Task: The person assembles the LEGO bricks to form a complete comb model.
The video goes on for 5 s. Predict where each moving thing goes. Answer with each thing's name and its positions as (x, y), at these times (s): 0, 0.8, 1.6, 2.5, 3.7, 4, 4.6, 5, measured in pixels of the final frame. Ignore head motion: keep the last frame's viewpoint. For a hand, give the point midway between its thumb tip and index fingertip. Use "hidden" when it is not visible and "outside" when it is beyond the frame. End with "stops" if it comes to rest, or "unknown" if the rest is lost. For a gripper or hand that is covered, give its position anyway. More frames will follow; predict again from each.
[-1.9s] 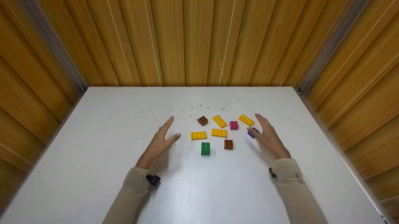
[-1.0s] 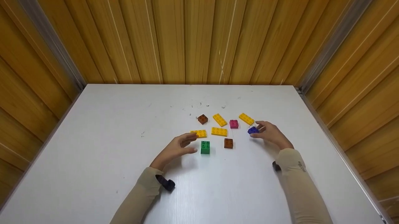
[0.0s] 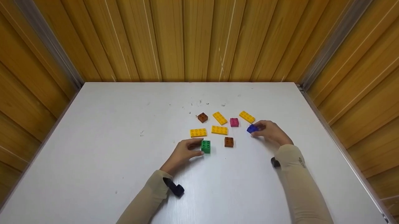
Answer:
blue square brick: (252, 129) (249, 128) (245, 126) (233, 127) (214, 135) (210, 138) (207, 141) (206, 142)
right hand: (256, 132) (253, 131) (249, 129) (236, 129) (217, 138) (214, 142) (211, 144) (210, 145)

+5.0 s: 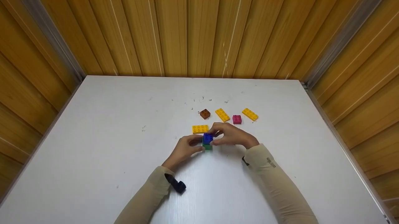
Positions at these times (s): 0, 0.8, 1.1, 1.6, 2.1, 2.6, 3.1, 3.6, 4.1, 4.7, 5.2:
right hand: (212, 142) (212, 143) (212, 143) (212, 143) (213, 143) (212, 143) (212, 142) (217, 134) (222, 130) stops

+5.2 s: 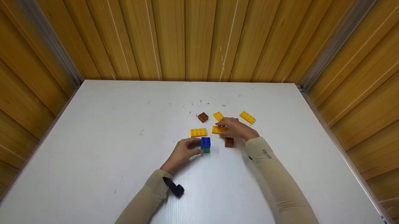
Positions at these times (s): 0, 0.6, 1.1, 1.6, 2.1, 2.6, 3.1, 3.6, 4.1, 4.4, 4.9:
flat yellow rectangular brick: (219, 129) (220, 130) (220, 130) (219, 130) (219, 128) (218, 129) (217, 129) (215, 130) (213, 133) (212, 136) (211, 139)
right hand: (221, 133) (220, 134) (220, 134) (219, 133) (219, 132) (218, 133) (217, 133) (215, 134) (214, 138) (212, 140) (211, 142)

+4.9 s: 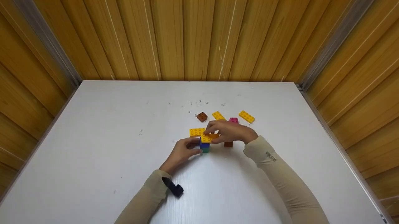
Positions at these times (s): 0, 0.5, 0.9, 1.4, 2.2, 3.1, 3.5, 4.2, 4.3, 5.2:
right hand: (211, 142) (210, 143) (210, 143) (211, 144) (210, 144) (211, 143) (211, 143) (217, 130) (218, 127) (232, 122)

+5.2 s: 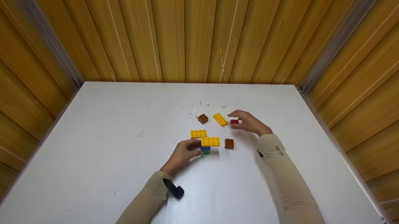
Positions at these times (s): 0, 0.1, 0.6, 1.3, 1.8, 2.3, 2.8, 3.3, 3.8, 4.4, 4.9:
pink square brick: (234, 123) (234, 123) (234, 123) (234, 125) (233, 125) (230, 124) (226, 123) (222, 124) (218, 125) (213, 129) (209, 134)
right hand: (233, 124) (234, 124) (236, 125) (235, 127) (234, 127) (231, 126) (228, 126) (224, 126) (219, 128) (214, 133) (211, 137)

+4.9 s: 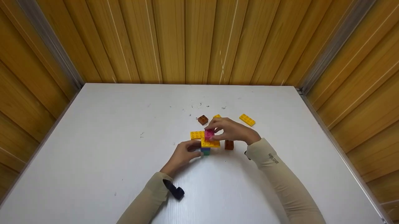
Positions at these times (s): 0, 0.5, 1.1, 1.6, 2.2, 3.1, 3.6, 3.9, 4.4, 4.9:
right hand: (211, 138) (210, 142) (209, 144) (209, 144) (209, 144) (209, 143) (212, 136) (215, 128) (221, 120) (222, 120)

